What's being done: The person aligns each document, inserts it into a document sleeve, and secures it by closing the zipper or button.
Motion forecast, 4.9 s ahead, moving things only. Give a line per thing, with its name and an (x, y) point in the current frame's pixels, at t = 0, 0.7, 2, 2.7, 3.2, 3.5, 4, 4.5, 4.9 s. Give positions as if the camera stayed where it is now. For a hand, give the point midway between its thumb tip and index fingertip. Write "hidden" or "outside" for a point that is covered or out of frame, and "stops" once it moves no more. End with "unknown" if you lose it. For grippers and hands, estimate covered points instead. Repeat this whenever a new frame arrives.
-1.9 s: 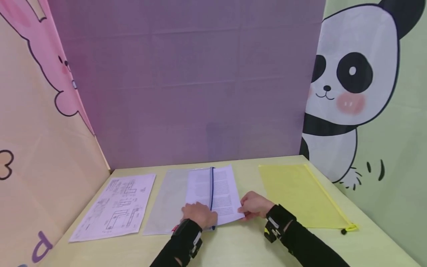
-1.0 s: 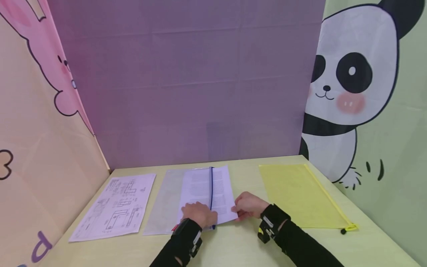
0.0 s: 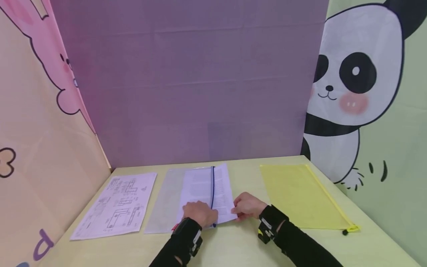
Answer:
printed text document: (207, 194) (201, 196) (193, 196) (192, 196) (190, 195) stops
right hand: (233, 213) (227, 213) (220, 215) stops

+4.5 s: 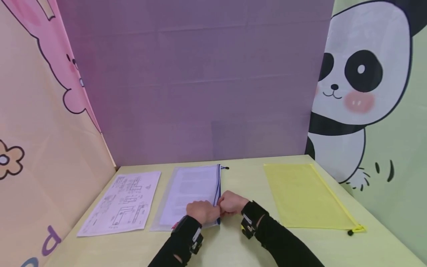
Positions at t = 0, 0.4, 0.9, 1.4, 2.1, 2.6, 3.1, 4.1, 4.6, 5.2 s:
printed text document: (192, 194) (192, 194) (189, 195) (190, 195) (200, 196) (211, 196) (213, 196) stops
clear sleeve with blue zipper: (189, 197) (189, 197) (189, 197) (190, 196) (200, 197) (211, 197) (213, 197) stops
left hand: (214, 211) (214, 211) (214, 211) (215, 208) (216, 214) (216, 219) stops
right hand: (221, 213) (223, 213) (218, 210) (222, 214) (247, 202) (261, 192) (264, 191) (268, 190) (266, 195) (262, 197)

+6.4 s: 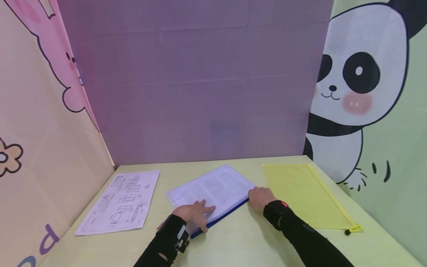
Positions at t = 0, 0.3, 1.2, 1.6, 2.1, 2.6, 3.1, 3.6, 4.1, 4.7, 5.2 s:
printed text document: (213, 197) (213, 196) (211, 197) (211, 196) (212, 196) (211, 198) (209, 202) stops
clear sleeve with blue zipper: (213, 197) (213, 197) (211, 198) (211, 197) (212, 197) (211, 198) (209, 202) stops
left hand: (212, 220) (212, 219) (213, 220) (213, 219) (213, 220) (215, 220) (223, 223) (230, 225) (233, 222) stops
right hand: (254, 200) (253, 201) (247, 202) (248, 202) (244, 206) (242, 207) (243, 202) (241, 197) (241, 196) (241, 201) (241, 203)

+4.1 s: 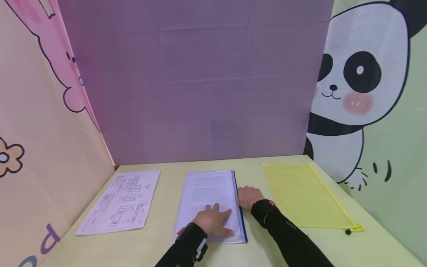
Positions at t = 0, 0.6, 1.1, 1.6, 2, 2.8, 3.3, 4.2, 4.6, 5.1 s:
right hand: (242, 196) (242, 200) (242, 203) (242, 199) (242, 197) (243, 205) (243, 206) (245, 212) stops

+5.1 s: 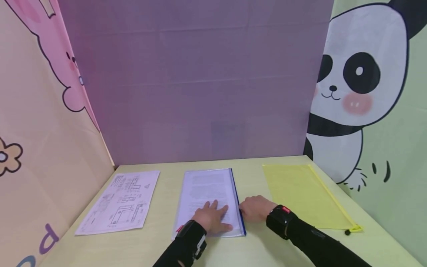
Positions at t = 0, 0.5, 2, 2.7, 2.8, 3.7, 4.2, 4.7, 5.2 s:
printed text document: (209, 201) hidden (209, 201) (209, 201) (209, 201) (208, 200) (208, 194) stops
clear sleeve with blue zipper: (209, 201) (209, 201) (209, 201) (209, 201) (209, 201) (208, 200) (208, 194) stops
right hand: (245, 214) (246, 218) (247, 225) (247, 225) (246, 225) (246, 223) (244, 216) (243, 213) (245, 217)

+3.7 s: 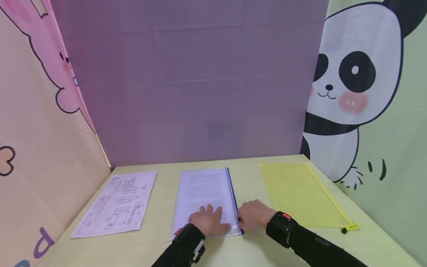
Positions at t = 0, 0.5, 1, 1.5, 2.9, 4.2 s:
left hand: (226, 217) (224, 211) stops
right hand: (243, 223) (241, 216) (241, 213) (243, 217) (246, 224) (284, 192)

